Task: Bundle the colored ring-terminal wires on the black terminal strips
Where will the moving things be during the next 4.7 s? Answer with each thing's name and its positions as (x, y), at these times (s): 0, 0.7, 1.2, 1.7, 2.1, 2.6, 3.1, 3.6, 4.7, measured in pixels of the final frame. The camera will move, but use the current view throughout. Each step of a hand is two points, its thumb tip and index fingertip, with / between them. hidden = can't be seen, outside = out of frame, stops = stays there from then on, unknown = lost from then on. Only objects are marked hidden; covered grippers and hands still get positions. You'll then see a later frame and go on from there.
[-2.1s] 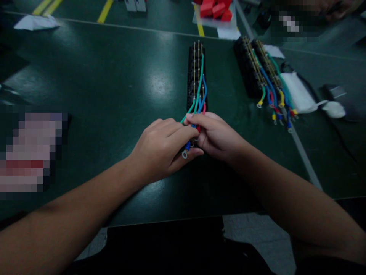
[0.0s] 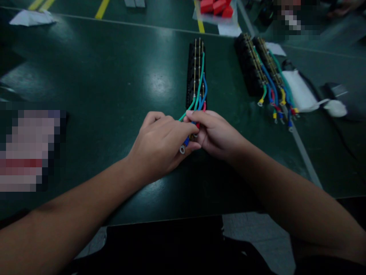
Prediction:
left hand: (201, 147)/(194, 136) (196, 142)/(197, 134) (191, 137)/(200, 129) (191, 140)/(201, 130) (194, 143)/(201, 133) (199, 147)/(201, 137) (197, 144)/(203, 131) (199, 148)/(203, 133) (201, 153)/(202, 141)

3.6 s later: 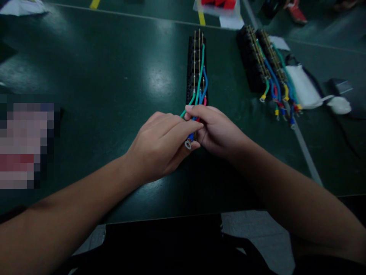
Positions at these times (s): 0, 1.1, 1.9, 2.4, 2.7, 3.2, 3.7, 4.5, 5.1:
left hand: (198, 145)/(202, 129) (200, 151)/(202, 138) (198, 149)/(201, 138) (198, 149)/(201, 137) (199, 148)/(201, 137) (197, 148)/(201, 137) (198, 149)/(200, 138) stops

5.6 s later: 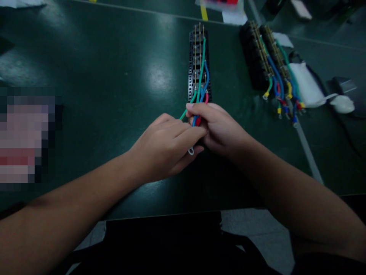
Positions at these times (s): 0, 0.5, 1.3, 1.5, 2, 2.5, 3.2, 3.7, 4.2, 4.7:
left hand: (200, 147)/(199, 140) (200, 147)/(198, 140) (199, 146)/(200, 138) (199, 146)/(200, 138) (199, 146)/(199, 139) (200, 146)/(201, 138) (199, 146)/(201, 139) (199, 147)/(201, 139) (199, 145)/(201, 138) (197, 140)/(199, 139)

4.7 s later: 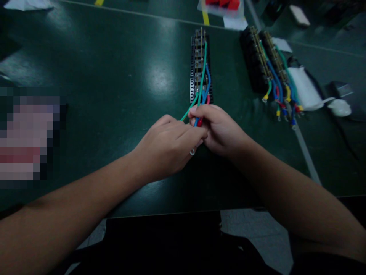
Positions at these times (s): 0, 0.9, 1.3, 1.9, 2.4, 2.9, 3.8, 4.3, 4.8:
left hand: (199, 140)/(200, 140) (204, 146)/(202, 140) (204, 143)/(200, 139) (200, 137)/(204, 127) (197, 134)/(203, 127) (203, 141)/(203, 129) (202, 143)/(203, 132) (204, 149)/(204, 137) (204, 145)/(196, 138)
right hand: (187, 110)/(197, 112) (189, 112)/(195, 116) (190, 116)/(197, 118) (187, 115)/(196, 118) (182, 109)/(195, 119) (185, 116)/(196, 120) (187, 113)/(196, 119) (186, 113)/(195, 119) (187, 112)/(193, 115)

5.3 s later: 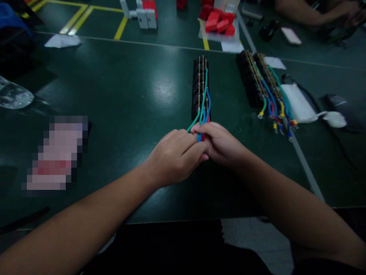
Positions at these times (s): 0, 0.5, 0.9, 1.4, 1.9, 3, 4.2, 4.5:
left hand: (209, 157)/(203, 151) (209, 160)/(204, 152) (209, 167)/(207, 149) (206, 165)/(205, 162) (212, 170)/(202, 150) (203, 158)/(201, 151) (192, 138)/(192, 142) (195, 144)/(189, 148)
right hand: (193, 128)/(196, 131) (192, 129)/(195, 133) (193, 130)/(195, 132) (191, 129)/(194, 131) (191, 127)/(194, 128) (190, 132)/(194, 132) (188, 137)/(191, 140) (188, 136)/(190, 139)

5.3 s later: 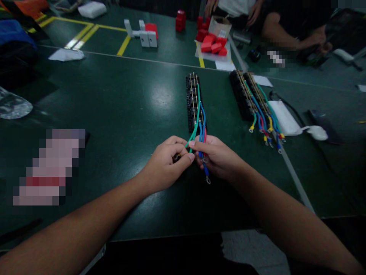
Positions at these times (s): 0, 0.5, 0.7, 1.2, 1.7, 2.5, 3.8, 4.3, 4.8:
left hand: (192, 155)/(187, 166) (194, 158)/(190, 167) (194, 158)/(191, 166) (196, 161)/(191, 164) (193, 158)/(185, 159) (187, 156)/(182, 160) (189, 156)/(182, 160) stops

